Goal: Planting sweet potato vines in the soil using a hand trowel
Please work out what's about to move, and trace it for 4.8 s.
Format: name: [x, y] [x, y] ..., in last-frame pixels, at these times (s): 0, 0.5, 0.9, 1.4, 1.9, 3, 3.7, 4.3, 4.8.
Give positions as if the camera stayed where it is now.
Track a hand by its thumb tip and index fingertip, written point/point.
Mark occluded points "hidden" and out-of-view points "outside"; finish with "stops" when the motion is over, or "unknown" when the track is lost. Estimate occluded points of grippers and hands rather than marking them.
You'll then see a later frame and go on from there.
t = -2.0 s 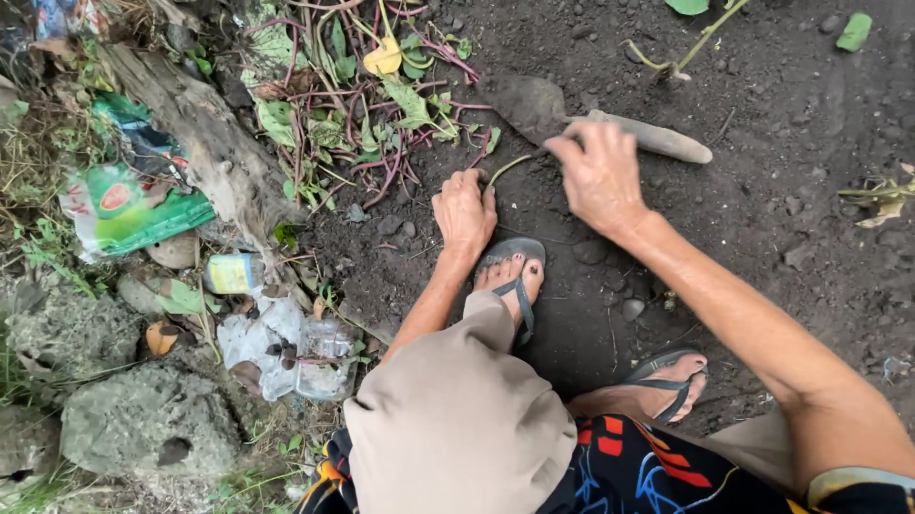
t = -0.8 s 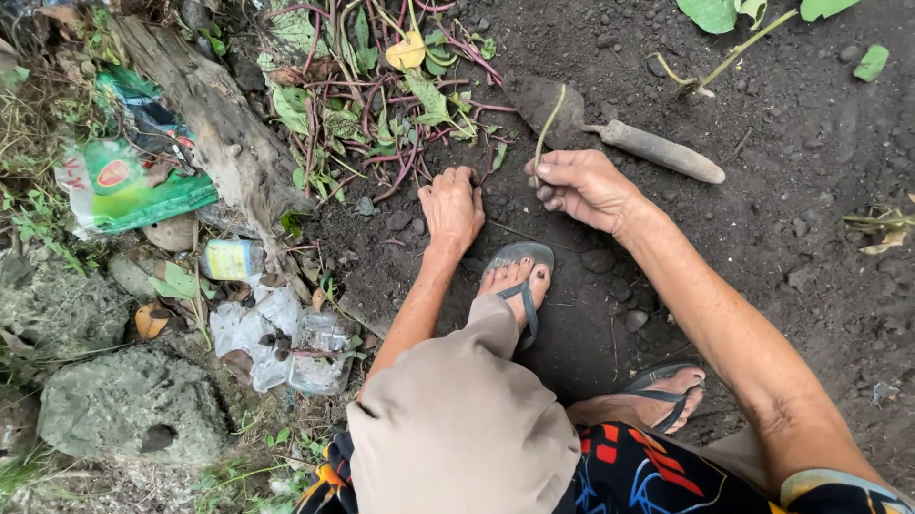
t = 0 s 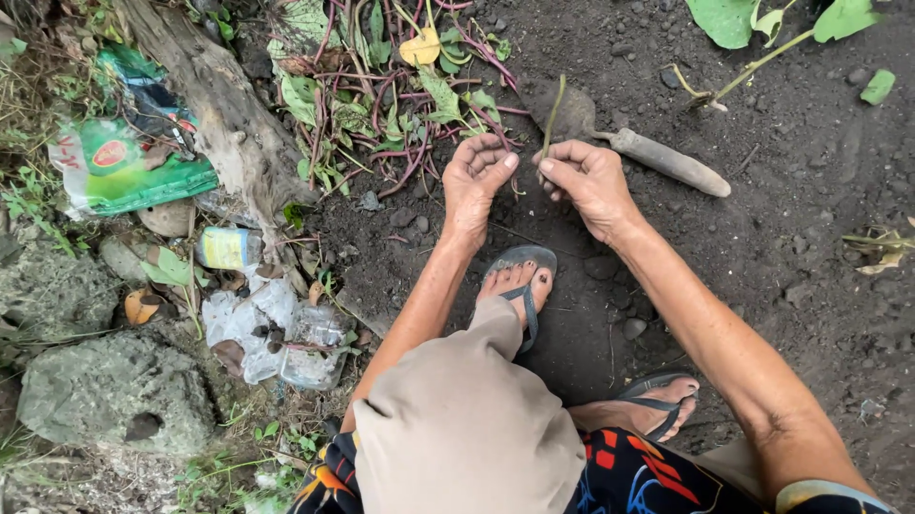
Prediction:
bunch of purple and green vine cuttings: [552, 121] [530, 130] [583, 113] [578, 118] [546, 120] [572, 122] [540, 128] [578, 141] [549, 132]
left hand: [515, 156]/[496, 138] [536, 161]/[522, 143] [506, 75]/[497, 88] [469, 72]/[465, 82] [532, 134]/[525, 128] [570, 155]/[567, 149] [556, 148]/[556, 147] [583, 172]/[576, 159] [556, 149]/[545, 137]
right hand: [543, 162]/[542, 159] [532, 181]/[535, 171] [566, 152]/[566, 148] [556, 158]/[554, 153] [545, 150]/[548, 147] [568, 169]/[561, 166] [611, 127]/[589, 114] [607, 120]/[597, 102] [568, 158]/[574, 133]

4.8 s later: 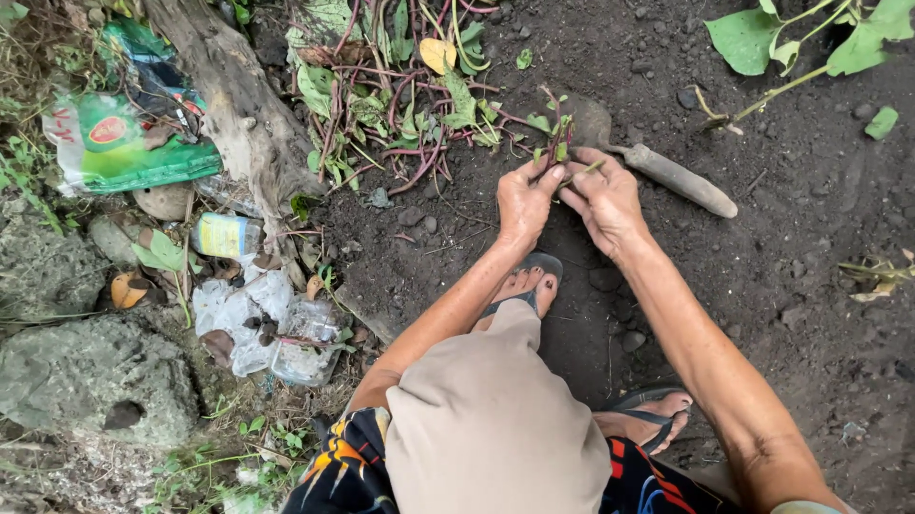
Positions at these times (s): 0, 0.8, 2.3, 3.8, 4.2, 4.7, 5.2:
bunch of purple and green vine cuttings: [556, 148] [548, 123] [564, 122] [596, 131] [615, 119] [624, 108] [545, 157]
left hand: [564, 166]/[553, 153] [557, 136]/[556, 125] [573, 153]/[583, 139] [534, 147]/[541, 115] [476, 138]/[476, 129] [447, 104]/[453, 95] [546, 189]/[537, 206]
right hand: [574, 175]/[581, 151] [608, 132]/[601, 127] [621, 125]/[620, 112] [592, 165]/[578, 163] [610, 148]/[596, 151] [614, 139]/[601, 145] [569, 185]/[563, 182]

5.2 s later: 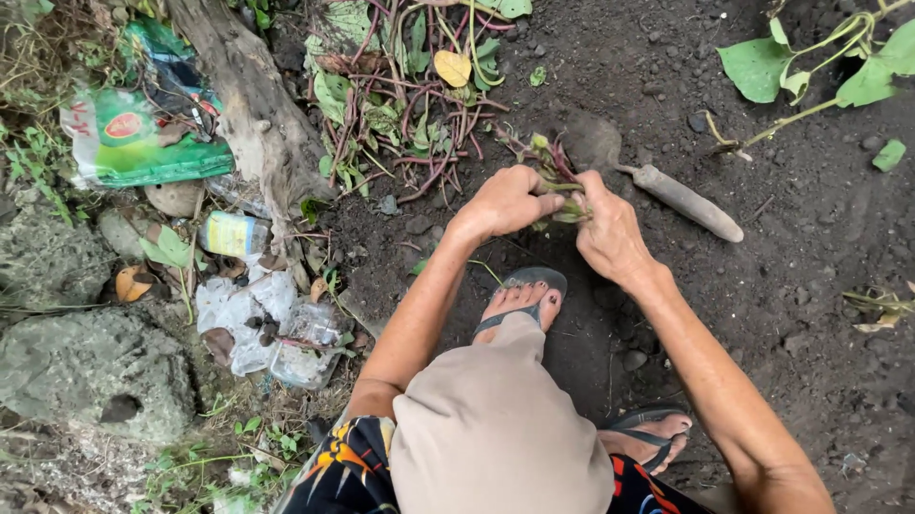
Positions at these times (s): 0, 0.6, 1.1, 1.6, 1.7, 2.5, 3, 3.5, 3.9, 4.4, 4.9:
bunch of purple and green vine cuttings: [559, 168] [627, 130] [564, 153] [624, 124] [620, 126] [621, 132] [603, 158] [512, 213] [610, 126] [588, 113] [581, 88]
long pale dry twig: hidden hidden hidden hidden hidden [569, 74] [610, 74] [834, 273] [749, 266] stops
green leaf with thin stalk: [420, 266] [420, 266] [420, 266] [420, 266] [420, 266] [420, 266] [420, 266] [420, 266] [445, 265] [476, 265] [500, 237]
left hand: [558, 200]/[548, 216] [516, 168]/[522, 161] [551, 184]/[554, 185] [466, 139]/[446, 119] [465, 136]/[453, 125] [548, 183]/[557, 177] [569, 192]/[566, 173] [711, 324]/[739, 304] [507, 262]/[517, 256] [465, 270]/[469, 251] [449, 189]/[449, 181]
right hand: [581, 197]/[575, 194] [626, 159]/[610, 158] [577, 181]/[565, 190] [618, 152]/[607, 155] [613, 155]/[601, 158] [604, 167]/[596, 160] [580, 186]/[580, 187] [510, 240]/[507, 241] [583, 143]/[578, 143] [577, 113]/[571, 114] [564, 116]/[560, 116]

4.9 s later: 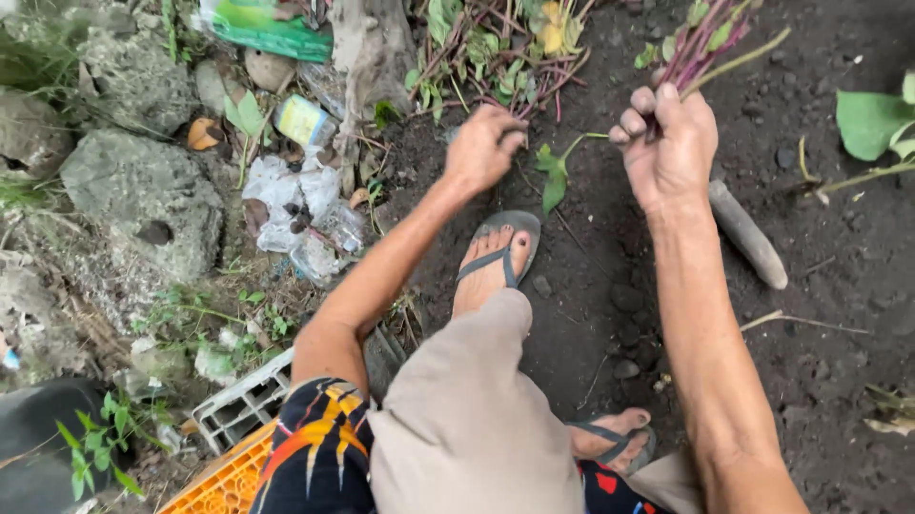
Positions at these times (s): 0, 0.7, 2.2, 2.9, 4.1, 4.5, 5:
bunch of purple and green vine cuttings: [692, 60] [668, 90] [654, 108] [653, 112] [673, 108] [673, 101] [648, 110]
left hand: [521, 136]/[524, 130] [471, 108]/[463, 91] [467, 99]/[460, 91] [584, 160]/[583, 139] [460, 76]/[462, 75] [455, 70]/[452, 58] [587, 139]/[588, 131]
right hand: [663, 85]/[659, 84] [642, 121]/[640, 114] [642, 147]/[628, 137] [621, 146]/[616, 139] [639, 140]/[635, 136] [639, 131]/[635, 128] [619, 139]/[617, 134]

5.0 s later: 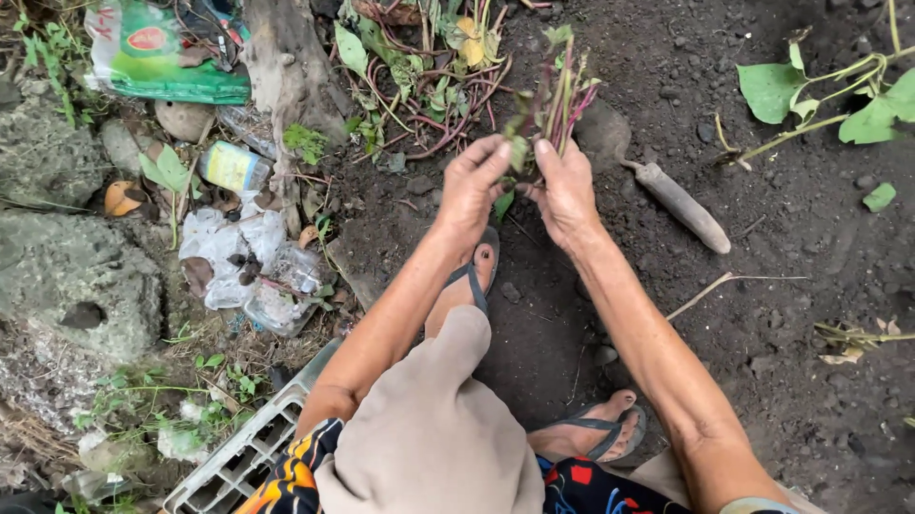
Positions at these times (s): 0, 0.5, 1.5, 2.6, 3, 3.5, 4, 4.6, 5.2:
bunch of purple and green vine cuttings: [562, 109] [551, 108] [571, 108] [554, 108] [606, 83] [618, 83] [565, 99] [550, 99] [547, 109]
left hand: [511, 146]/[511, 137] [529, 153]/[521, 143] [370, 105]/[368, 113] [502, 147]/[495, 95] [430, 78]/[417, 45] [449, 157]/[438, 136] [470, 133]/[469, 116] [519, 156]/[512, 113] [521, 181]/[524, 144]
right hand: [540, 141]/[538, 135] [541, 141]/[530, 136] [550, 142]/[551, 140] [538, 143]/[533, 123] [586, 116]/[573, 99] [595, 118]/[591, 102] [542, 137]/[543, 127] [538, 129]/[527, 119] [532, 145]/[534, 136]

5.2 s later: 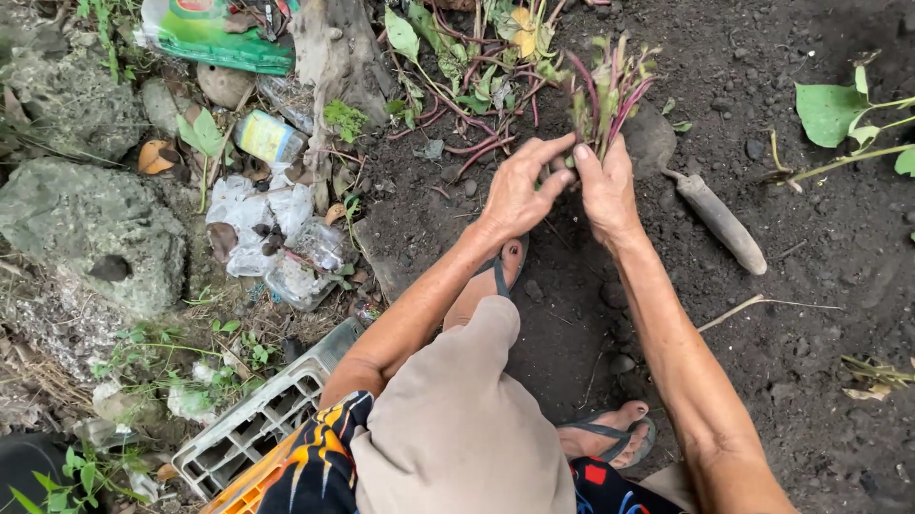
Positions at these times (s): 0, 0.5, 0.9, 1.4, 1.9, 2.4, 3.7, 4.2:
bunch of purple and green vine cuttings: [603, 106] [640, 98] [639, 95] [649, 87] [657, 78] [666, 51] [628, 77] [623, 53]
long green leafy vine stem: hidden hidden hidden hidden hidden outside [522, 93] [517, 87]
left hand: [566, 177]/[575, 139] [491, 159]/[477, 113] [492, 153]/[487, 108] [479, 85]/[476, 86] [526, 14]/[514, 10] outside [546, 126]/[529, 114] [537, 117]/[535, 97]
right hand: [584, 141]/[586, 132] [617, 126]/[619, 121] [615, 124]/[618, 123] [628, 121]/[629, 109] [634, 114]/[635, 111] [642, 84]/[641, 77] [595, 114]/[607, 97] [598, 90]/[609, 67]

